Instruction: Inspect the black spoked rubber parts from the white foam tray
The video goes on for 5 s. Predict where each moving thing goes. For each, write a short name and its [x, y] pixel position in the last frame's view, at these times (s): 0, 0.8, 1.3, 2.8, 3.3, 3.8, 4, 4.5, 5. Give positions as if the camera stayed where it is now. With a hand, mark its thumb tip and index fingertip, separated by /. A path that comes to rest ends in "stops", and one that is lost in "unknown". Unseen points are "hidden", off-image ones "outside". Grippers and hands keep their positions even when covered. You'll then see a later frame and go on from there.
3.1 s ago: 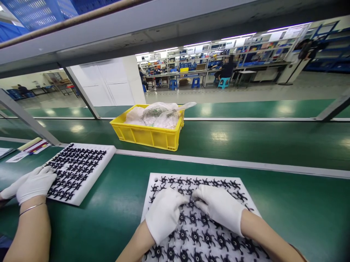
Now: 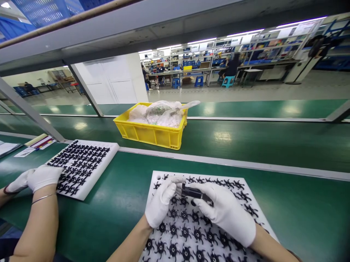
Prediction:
black spoked rubber part: [191, 192] [193, 195] [194, 198] [196, 202] [196, 208] [190, 200] [191, 201] [194, 204] [193, 204]
left hand: [176, 183]/[184, 181] [188, 199]/[188, 184] [191, 206]/[187, 180] [192, 200]/[196, 192] [201, 222]/[199, 200] [195, 208]/[191, 184] [193, 208]/[186, 179] [189, 209]/[189, 182] [187, 208]/[191, 184]
right hand: [197, 198]/[188, 186] [193, 199]/[190, 191] [193, 203]/[190, 193] [190, 207]/[194, 200] [202, 198]/[212, 214] [195, 200]/[194, 204] [193, 207]/[191, 208] [194, 215]/[180, 192] [193, 214]/[181, 190]

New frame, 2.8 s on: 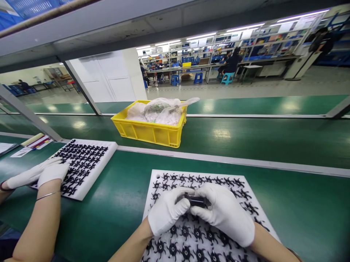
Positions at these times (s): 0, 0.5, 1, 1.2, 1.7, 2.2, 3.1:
black spoked rubber part: [196, 202] [196, 208] [190, 199] [190, 201] [193, 204] stops
left hand: [192, 200]/[196, 191] [201, 223]/[199, 199] [195, 208]/[190, 183] [192, 207]/[186, 178] [189, 208]/[189, 182] [186, 207]/[191, 183] [182, 208]/[192, 184]
right hand: [190, 207]/[194, 199] [202, 198]/[212, 213] [195, 200]/[193, 203] [192, 207]/[191, 207] [194, 215]/[180, 191] [193, 214]/[180, 189] [191, 214]/[181, 200]

